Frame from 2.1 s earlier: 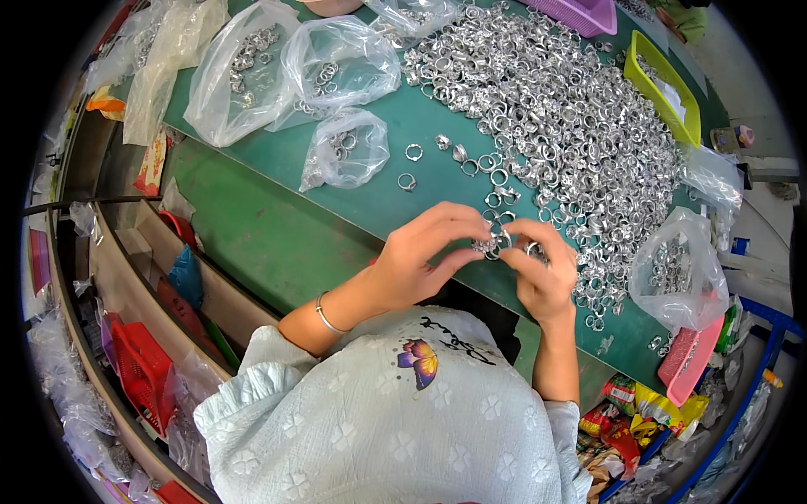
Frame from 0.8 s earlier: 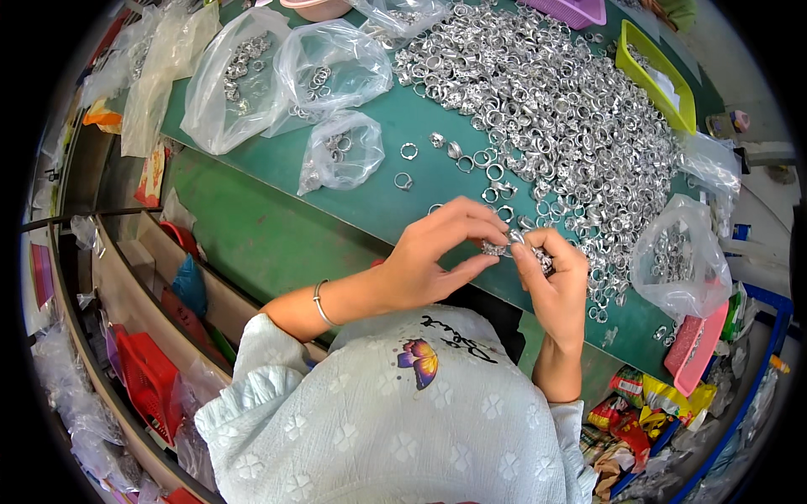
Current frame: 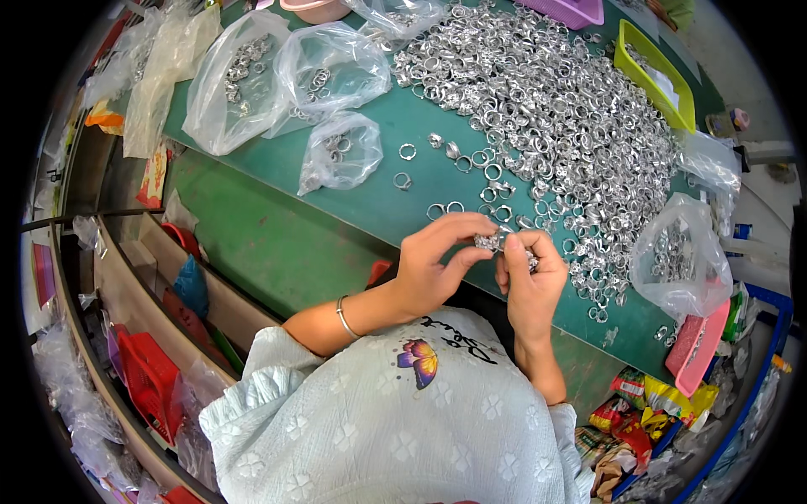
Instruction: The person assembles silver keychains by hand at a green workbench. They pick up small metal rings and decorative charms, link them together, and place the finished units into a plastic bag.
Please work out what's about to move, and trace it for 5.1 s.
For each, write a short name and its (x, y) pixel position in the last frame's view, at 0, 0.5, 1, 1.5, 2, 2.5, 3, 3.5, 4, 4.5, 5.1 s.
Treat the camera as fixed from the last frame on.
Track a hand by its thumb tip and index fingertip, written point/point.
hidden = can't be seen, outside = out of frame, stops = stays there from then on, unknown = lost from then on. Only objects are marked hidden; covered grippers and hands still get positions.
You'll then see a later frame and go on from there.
bunch of silver rings: (499, 242) (506, 232) (528, 240) (498, 229) (468, 224) hidden hidden hidden hidden hidden hidden
small bunch of patterned silver rings: hidden hidden hidden hidden hidden hidden hidden hidden (481, 185) (508, 230) (487, 228)
left hand: (483, 250)/(488, 231) (488, 233)/(490, 219) (475, 217)/(479, 203) (468, 217)/(481, 217) (457, 210)/(465, 215) (392, 1)/(388, 1) (447, 226)/(462, 210) (464, 185)/(463, 170) (474, 199)/(474, 192) (490, 240)/(496, 230) (480, 241)/(492, 216)
right hand: (509, 238)/(505, 250) (508, 232)/(511, 240) (528, 233)/(529, 243) (490, 236)/(498, 207) (482, 245)/(484, 215) (493, 246)/(489, 234) (511, 226)/(512, 211) (515, 210)/(509, 201) (532, 226)/(520, 222) (505, 246)/(510, 235) (547, 250)/(555, 245)

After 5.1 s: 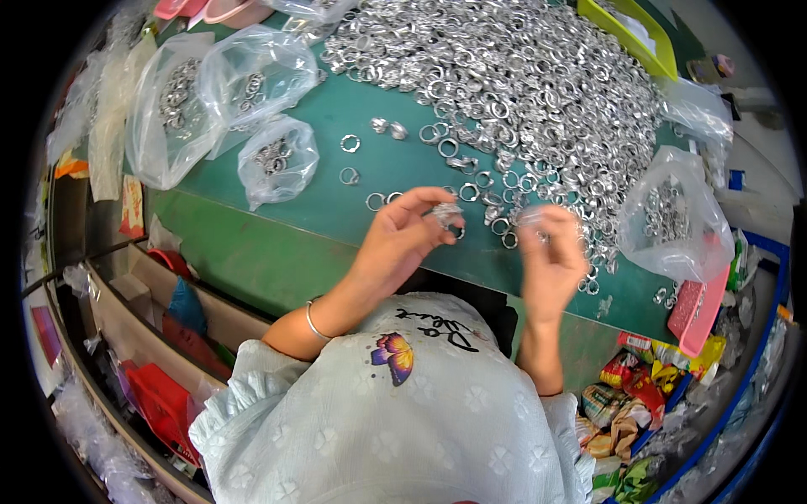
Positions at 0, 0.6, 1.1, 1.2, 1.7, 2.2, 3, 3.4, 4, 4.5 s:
ornate silver ring: hidden (510, 240) (519, 233) (511, 236) (485, 244) (478, 255) (493, 239) (487, 235) (485, 232) (500, 234)
small bunch of patterned silver rings: (445, 215) (443, 225) (441, 232) (447, 230) (449, 239) (447, 251) (455, 252) (443, 245) (442, 237) hidden
left hand: (439, 230)/(449, 201) (452, 246)/(450, 217) (465, 244)/(474, 218) (469, 238)/(476, 213) (472, 248)/(478, 236) (471, 253)/(481, 241) (477, 248)/(482, 237) (476, 251)/(478, 232) (465, 240)/(473, 229) (483, 247)/(485, 228)
right hand: (519, 229)/(528, 222) (514, 239)/(523, 223) (530, 237)/(521, 231) (522, 241)/(512, 232) (486, 253)/(492, 238) (475, 265)/(490, 258) (496, 242)/(494, 222) (496, 242)/(505, 227) (481, 246)/(482, 229) (492, 237)/(495, 223)

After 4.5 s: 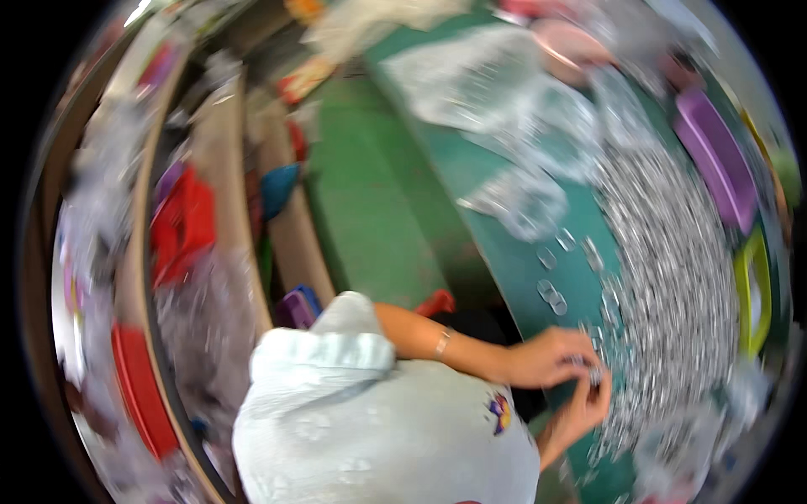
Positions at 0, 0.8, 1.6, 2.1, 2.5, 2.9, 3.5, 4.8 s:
ornate silver ring: (594, 374) (599, 362) (581, 406) (590, 386) (591, 393) (588, 397) (581, 387) (617, 483)
small bunch of patterned silver rings: hidden hidden (568, 385) (574, 367) (574, 371) (573, 374) (565, 370) (556, 361)
left hand: (582, 374)/(593, 364) (582, 362)/(591, 353) (562, 416)/(589, 406) (572, 401)/(595, 382) (570, 402)/(596, 389) (571, 408)/(593, 394) (564, 393)/(591, 383) (568, 378)/(575, 374)
right hand: (583, 372)/(591, 365) (591, 364)/(607, 351) (572, 395)/(585, 399) (586, 381)/(596, 380) (593, 399)/(580, 393) (577, 402)/(572, 396) (559, 394)/(568, 388) (615, 487)/(618, 491)

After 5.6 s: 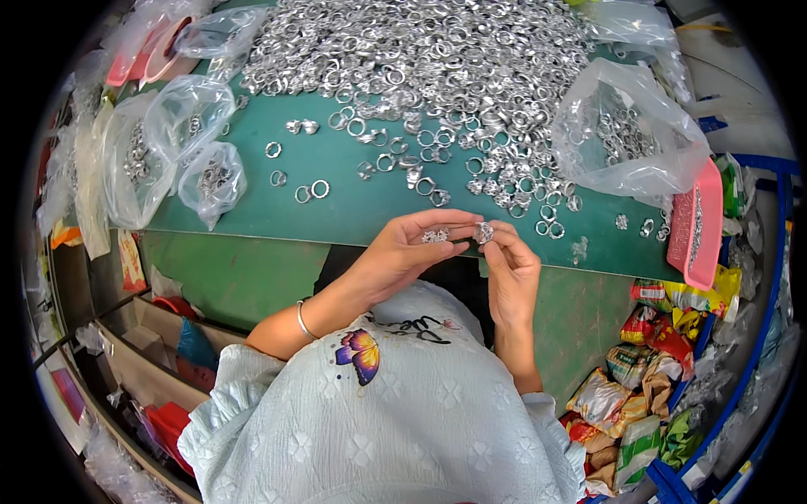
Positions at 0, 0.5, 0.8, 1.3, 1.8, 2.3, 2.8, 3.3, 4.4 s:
small bunch of patterned silver rings: (435, 236) (427, 242) (429, 240) (427, 241) (401, 229) (377, 237) (401, 224) (390, 224) (396, 217)
patterned silver ring: (484, 232) (447, 235) (448, 235) (449, 233) (577, 188) hidden hidden hidden hidden
silver ring with decorative face: (439, 198) (439, 198) (439, 198) (439, 198) (439, 198) (439, 198) (427, 219) (393, 215) hidden
left hand: (453, 245)/(471, 217) (435, 261)/(465, 208) (439, 260)/(460, 205) (436, 256)/(460, 210) (417, 241)/(434, 202) (405, 236)/(417, 213) (420, 225)/(432, 204) (381, 215)/(404, 191) (380, 215)/(411, 186)
right hand: (484, 245)/(483, 235) (446, 254)/(448, 241) (446, 252)/(448, 241) (447, 246)/(446, 238) (558, 193)/(572, 196) (455, 221)/(461, 191) (424, 239)/(428, 204) (470, 180)/(469, 161) (414, 220)/(401, 191)

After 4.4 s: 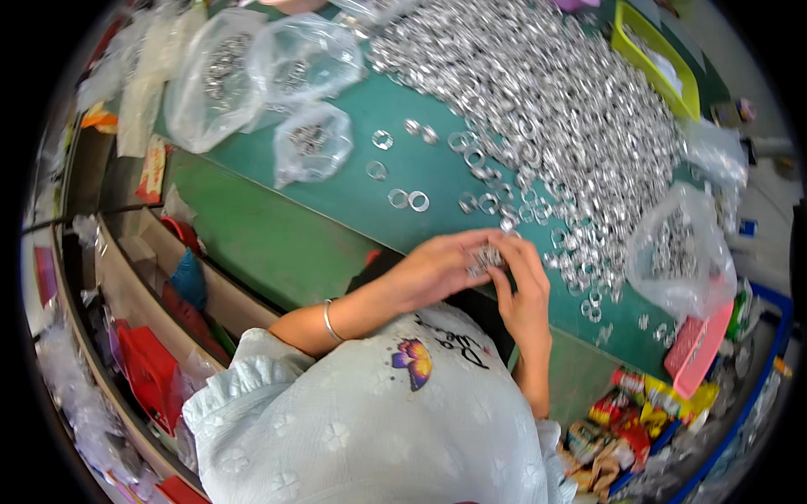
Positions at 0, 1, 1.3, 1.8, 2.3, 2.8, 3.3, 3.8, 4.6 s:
small bunch of patterned silver rings: (483, 258) (468, 266) (452, 270) (446, 258) (460, 202) (458, 224) (452, 225) hidden hidden
silver ring with openwork face: hidden hidden hidden hidden (522, 210) (504, 220) (677, 262) hidden hidden
left hand: (475, 253)/(502, 234) (468, 243)/(488, 253) (460, 259)/(477, 271) (456, 256)/(481, 233) (494, 213)/(507, 183) (492, 236)/(505, 206) (483, 237)/(498, 208) (482, 198)/(493, 172) (460, 193)/(473, 168)
right hand: (494, 266)/(497, 237) (474, 278)/(482, 255) (534, 229)/(551, 213) (519, 182)/(529, 169) (518, 219)/(519, 207) (505, 226)/(506, 219) (674, 263)/(673, 266) (549, 188)/(558, 170) (488, 195)/(498, 172)

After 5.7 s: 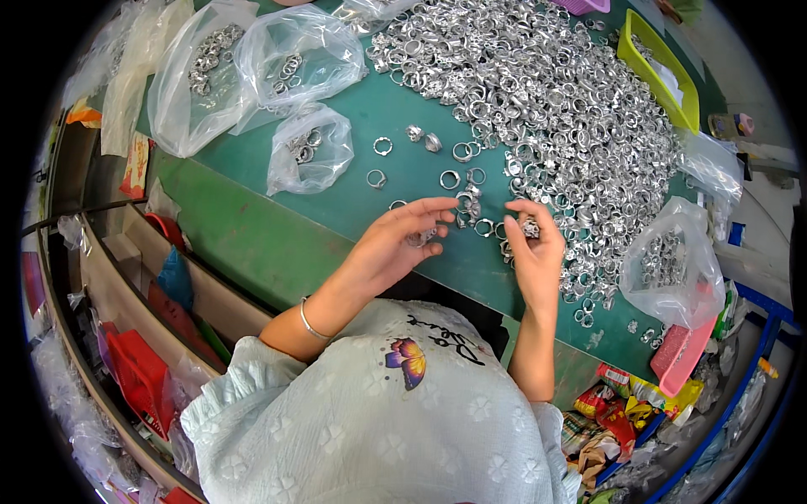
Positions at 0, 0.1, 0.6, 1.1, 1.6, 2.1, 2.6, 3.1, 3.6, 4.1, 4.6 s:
small bunch of patterned silver rings: (422, 237) (426, 240) (420, 238) (395, 260) (385, 242) (413, 270) (424, 265) (413, 278) (406, 279) (408, 271) (393, 251)
silver ring with round face: hidden hidden hidden hidden hidden (487, 190) (472, 239) hidden hidden hidden hidden
plain silver ring: (426, 210) (426, 210) (426, 210) (426, 210) (426, 210) (426, 210) (426, 210) (426, 210) (426, 210) (465, 207) hidden
thin silver ring: (397, 205) (397, 205) (397, 205) (397, 205) (397, 205) (397, 205) (397, 205) (397, 205) (397, 205) (397, 205) (403, 181)
wide silver band ring: (450, 179) (450, 179) (450, 179) (450, 179) (450, 179) (450, 179) (450, 179) (450, 179) (450, 179) (450, 179) (446, 207)
left hand: (435, 222)/(453, 201) (432, 243)/(455, 216) (398, 204)/(451, 205) (391, 227)/(426, 229) (366, 215)/(412, 209) (424, 249)/(442, 240) (435, 233)/(463, 224) (440, 242)/(452, 253) (431, 244)/(444, 250) (424, 240)/(435, 222) (410, 221)/(413, 194)
right hand: (508, 224)/(507, 207) (493, 198)/(494, 190) (499, 194)/(498, 190) (469, 200)/(465, 189) (474, 204)/(470, 194) (488, 195)/(497, 189) (476, 251)/(474, 240) (486, 217)/(491, 200) (451, 220)/(453, 200) (473, 181)/(478, 163) (466, 210)/(457, 185)

